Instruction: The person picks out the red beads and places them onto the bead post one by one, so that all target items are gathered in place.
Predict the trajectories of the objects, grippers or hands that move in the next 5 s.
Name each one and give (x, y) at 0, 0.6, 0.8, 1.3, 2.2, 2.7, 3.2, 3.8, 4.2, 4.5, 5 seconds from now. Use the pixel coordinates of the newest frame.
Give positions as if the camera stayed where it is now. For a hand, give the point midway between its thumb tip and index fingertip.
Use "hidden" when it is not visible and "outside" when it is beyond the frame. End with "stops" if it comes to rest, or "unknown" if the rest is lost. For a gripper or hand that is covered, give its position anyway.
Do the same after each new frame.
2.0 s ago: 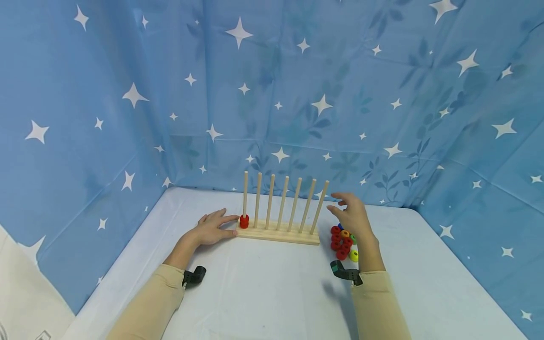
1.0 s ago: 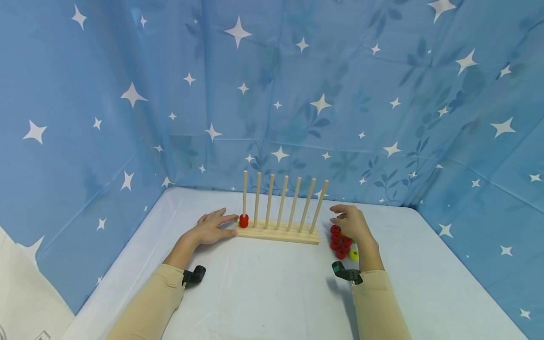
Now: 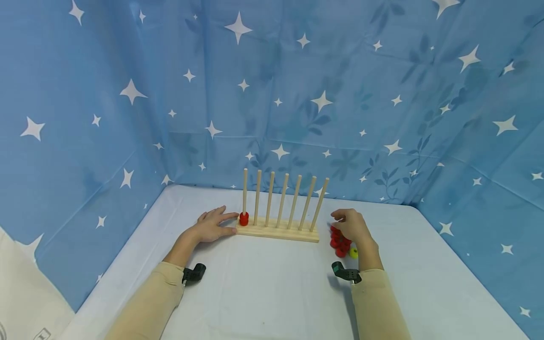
red wooden bead: (335, 230) (335, 229) (334, 226) (329, 225) (327, 220) (329, 212) (331, 199) (336, 187) (335, 181) (337, 179) (335, 177)
right hand: (337, 221) (338, 224) (336, 225) (332, 226) (330, 222) (330, 213) (332, 199) (338, 185) (337, 179) (339, 177) (337, 175)

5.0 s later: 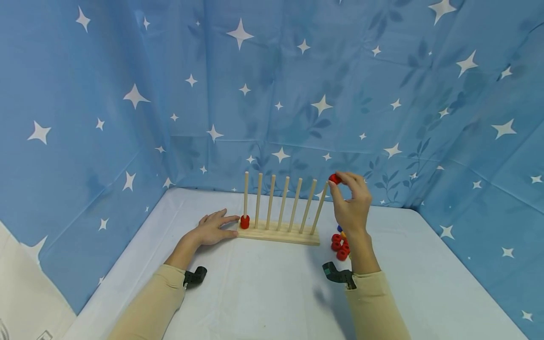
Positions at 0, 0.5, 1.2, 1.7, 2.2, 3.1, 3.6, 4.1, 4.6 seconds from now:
red wooden bead: (335, 179) (325, 179) (307, 179) (291, 179) (278, 181) (263, 180) (259, 177) (254, 176) (252, 173)
right hand: (337, 177) (328, 178) (309, 179) (292, 178) (280, 180) (265, 181) (261, 177) (257, 175) (255, 172)

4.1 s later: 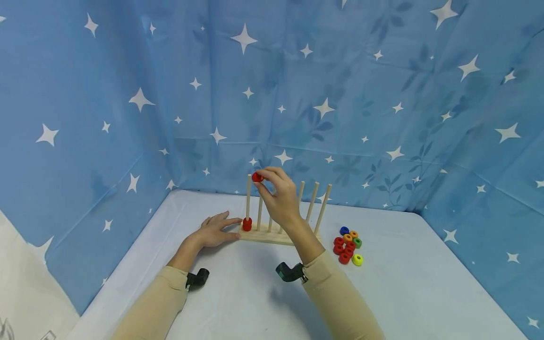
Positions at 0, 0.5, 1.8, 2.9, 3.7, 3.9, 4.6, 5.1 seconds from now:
red wooden bead: (257, 178) (255, 175) (251, 174) (249, 174) (249, 177) (249, 177) (247, 216) (247, 216)
right hand: (259, 177) (257, 174) (252, 174) (250, 174) (249, 179) (248, 179) (253, 173) (263, 180)

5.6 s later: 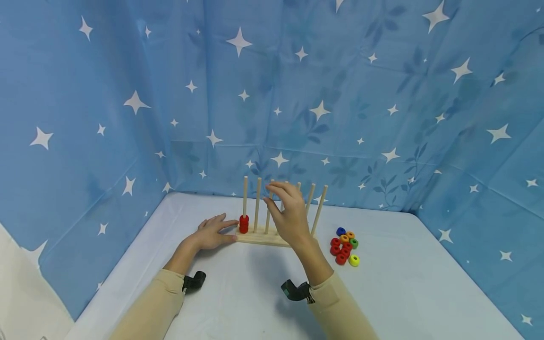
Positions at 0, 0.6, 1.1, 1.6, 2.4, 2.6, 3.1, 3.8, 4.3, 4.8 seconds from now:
right hand: (268, 192) (274, 195) (281, 193) (290, 189) (308, 184) (315, 183) (327, 183) (340, 186) (342, 189) (341, 197)

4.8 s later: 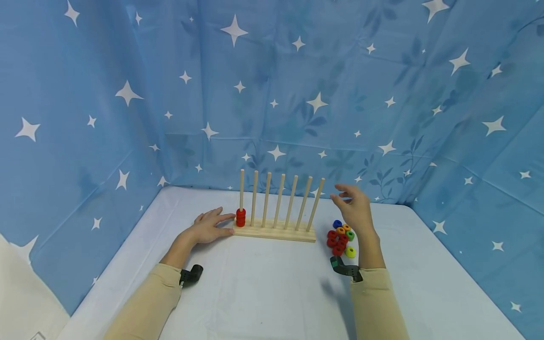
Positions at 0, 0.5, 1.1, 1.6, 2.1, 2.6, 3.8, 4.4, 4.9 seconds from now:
right hand: (338, 190) (335, 197) (333, 210) (334, 218) (335, 225) (335, 229) (332, 233) (326, 232) (324, 234)

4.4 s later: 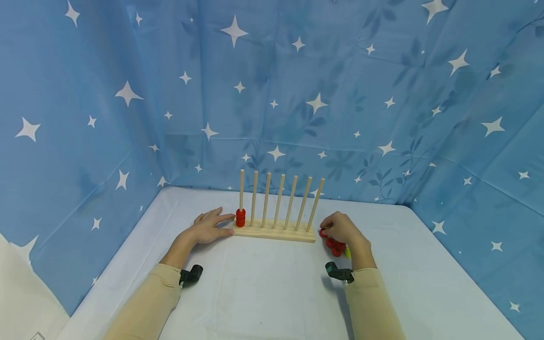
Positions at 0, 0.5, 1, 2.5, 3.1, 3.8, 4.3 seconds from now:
red wooden bead: (324, 233) (323, 231) (326, 222) (335, 196) (341, 186) (330, 178) (318, 179)
right hand: (326, 232) (324, 234) (327, 225) (337, 194) (343, 183) (333, 175) (319, 176)

